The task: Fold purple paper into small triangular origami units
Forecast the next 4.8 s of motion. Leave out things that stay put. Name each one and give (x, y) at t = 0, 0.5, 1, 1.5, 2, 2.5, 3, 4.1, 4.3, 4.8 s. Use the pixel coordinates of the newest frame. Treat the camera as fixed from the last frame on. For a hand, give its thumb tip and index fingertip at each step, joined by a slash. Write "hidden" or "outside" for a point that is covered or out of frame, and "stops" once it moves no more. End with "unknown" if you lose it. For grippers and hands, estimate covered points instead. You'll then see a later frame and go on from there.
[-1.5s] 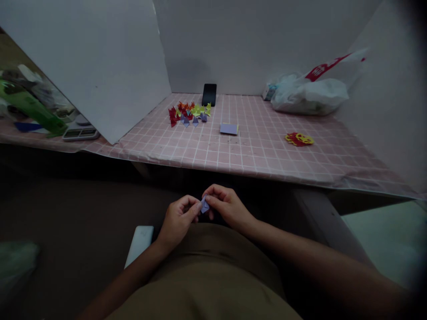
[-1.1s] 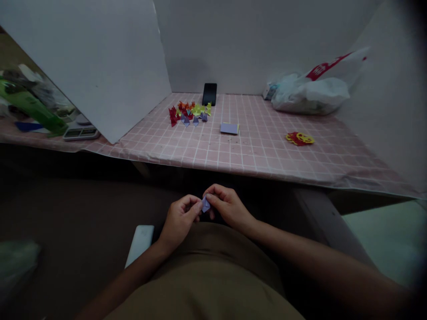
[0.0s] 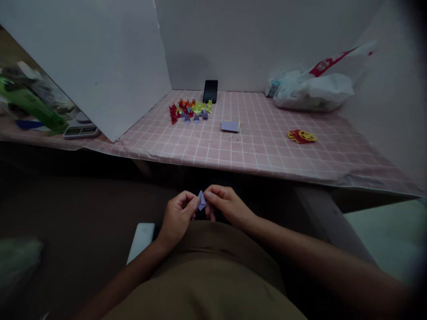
left hand: (202, 198)/(199, 207) (202, 198)/(200, 204) (201, 199)/(199, 206) (201, 200)/(199, 207) (202, 201)/(199, 207) (201, 200)/(200, 206) (201, 199)/(199, 205) (202, 199)/(200, 204) (202, 200)/(199, 201) (202, 200)/(198, 198)
right hand: (203, 193)/(206, 203) (199, 201)/(204, 206) (202, 196)/(206, 204) (201, 198)/(205, 205) (199, 200)/(206, 207) (203, 200)/(207, 207) (198, 203)/(205, 209) (202, 201)/(206, 205) stops

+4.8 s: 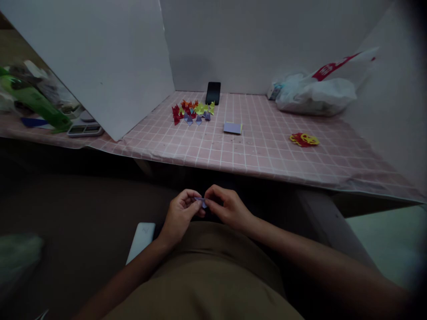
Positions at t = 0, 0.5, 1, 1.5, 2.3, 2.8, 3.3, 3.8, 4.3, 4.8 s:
folded purple origami paper: (203, 203) (203, 199) (203, 199) (202, 197) (204, 200) (203, 201) (210, 188) (223, 179) (232, 167) (241, 168)
left hand: (203, 201)/(200, 199) (200, 198)/(197, 199) (201, 198)/(200, 200) (203, 200)/(202, 198) (203, 199)/(202, 201) (200, 196)/(199, 201) (211, 189)/(209, 192) (225, 180)/(222, 186) (240, 166)/(233, 175) (246, 168)/(238, 177)
right hand: (205, 202)/(206, 204) (202, 204)/(201, 202) (204, 203)/(202, 200) (205, 199)/(204, 201) (206, 197)/(207, 207) (202, 202)/(206, 208) (211, 189)/(216, 198) (222, 173)/(226, 183) (229, 155)/(235, 170) (241, 152)/(244, 169)

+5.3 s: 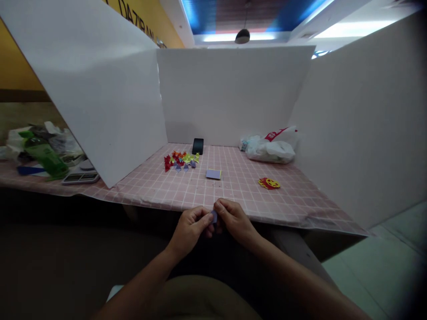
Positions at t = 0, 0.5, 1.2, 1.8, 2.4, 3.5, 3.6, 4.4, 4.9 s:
folded purple origami paper: (214, 216) (206, 210) (204, 215) (203, 225) (202, 214) (203, 218) stops
left hand: (215, 215)/(215, 225) (207, 213)/(207, 219) (205, 215)/(204, 224) (205, 217)/(202, 224) (203, 217)/(201, 218) (203, 221)/(205, 222) (203, 221)/(205, 222) (203, 222)/(204, 222) (200, 222)/(201, 223)
right hand: (212, 204)/(218, 219) (206, 213)/(211, 220) (205, 222)/(209, 227) (205, 222)/(210, 230) (208, 216)/(207, 222) (209, 221)/(205, 225) (208, 221)/(205, 225) (207, 220)/(206, 222) (204, 225)/(207, 227)

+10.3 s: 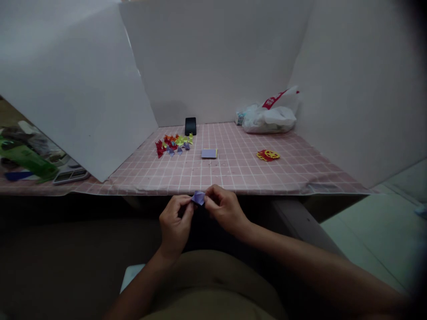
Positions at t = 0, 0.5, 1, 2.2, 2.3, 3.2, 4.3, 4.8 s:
folded purple origami paper: (199, 198) (201, 201) (198, 205) (198, 215) (198, 216) stops
right hand: (203, 199)/(206, 203) (203, 200)/(206, 201) (201, 214)/(207, 215) (195, 207)/(202, 210) stops

